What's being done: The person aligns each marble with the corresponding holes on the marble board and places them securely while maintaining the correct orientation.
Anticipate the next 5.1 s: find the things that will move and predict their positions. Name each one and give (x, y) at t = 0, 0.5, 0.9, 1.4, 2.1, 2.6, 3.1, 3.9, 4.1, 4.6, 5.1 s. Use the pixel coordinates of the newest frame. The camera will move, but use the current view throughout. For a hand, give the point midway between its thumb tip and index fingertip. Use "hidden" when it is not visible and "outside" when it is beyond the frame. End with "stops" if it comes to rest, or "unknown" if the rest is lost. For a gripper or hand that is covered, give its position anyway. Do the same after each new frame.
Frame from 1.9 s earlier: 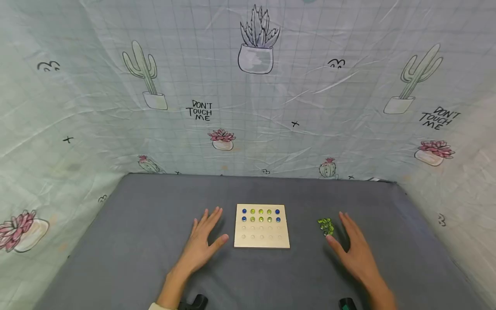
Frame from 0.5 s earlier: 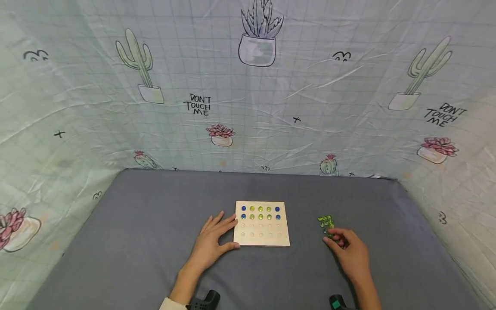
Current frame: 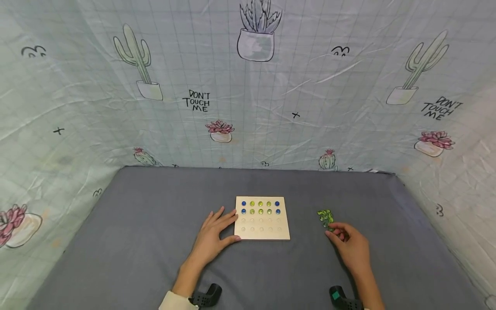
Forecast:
green glass marble: hidden (327, 228) (322, 226) (307, 219) (286, 214) (275, 213) (263, 216) (246, 217) stops
right hand: (327, 231) (327, 231) (321, 228) (305, 221) (282, 216) (272, 216) (260, 218) (243, 219) stops

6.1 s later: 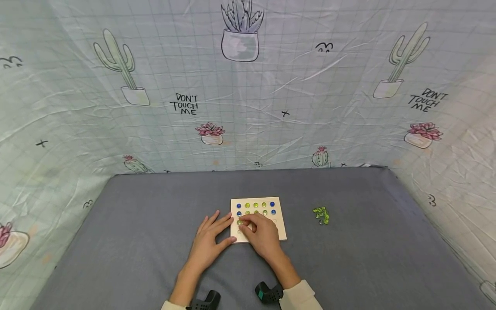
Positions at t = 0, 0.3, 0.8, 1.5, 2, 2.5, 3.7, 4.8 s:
right hand: (238, 223) (241, 222) (258, 215) (285, 209) (306, 207) (322, 209) (324, 222) (326, 221)

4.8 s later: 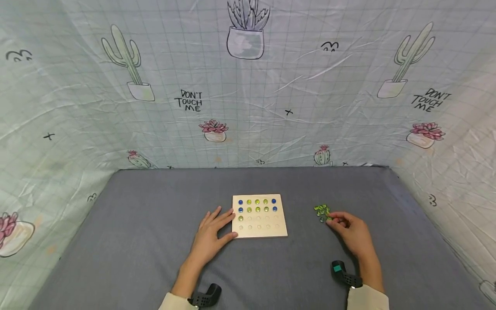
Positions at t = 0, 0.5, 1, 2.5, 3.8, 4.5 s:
green glass marble: (329, 219) (331, 211) (318, 208) (289, 206) (259, 210) (252, 215)
right hand: (327, 219) (330, 212) (317, 209) (287, 208) (256, 212) (249, 216)

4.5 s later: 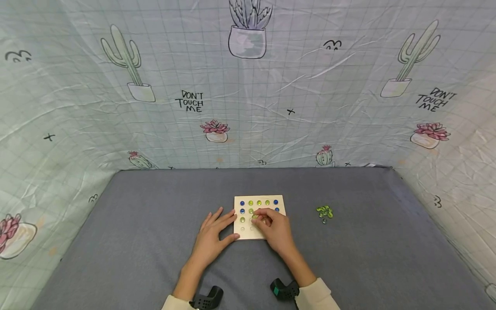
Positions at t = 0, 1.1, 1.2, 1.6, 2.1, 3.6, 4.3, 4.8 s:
right hand: (251, 218) (249, 220) (249, 220) (250, 220) (250, 217) (284, 209) (307, 209) (323, 211)

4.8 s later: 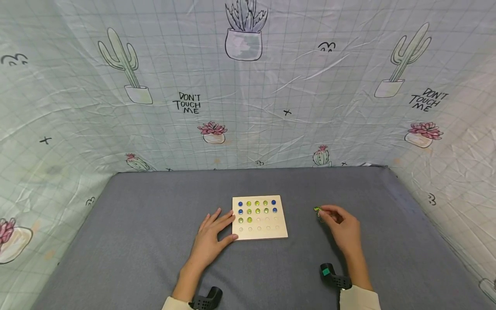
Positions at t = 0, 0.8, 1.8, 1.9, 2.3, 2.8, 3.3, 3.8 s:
clear glass marble: hidden (320, 218) (320, 220) (320, 220) (320, 220) (319, 219) (313, 216) (304, 214)
right hand: (320, 211) (321, 218) (318, 222) (318, 223) (317, 223) (317, 221) (311, 218) (303, 215)

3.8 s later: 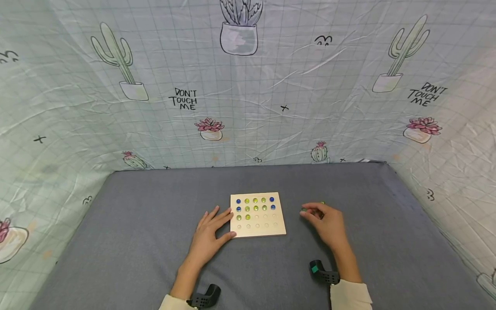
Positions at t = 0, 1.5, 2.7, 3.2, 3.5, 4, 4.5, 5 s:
clear glass marble: (302, 210) (278, 210) (257, 215) stops
right hand: (301, 211) (275, 212) (254, 217) (253, 217) (253, 217) (254, 217) (256, 215) (271, 210)

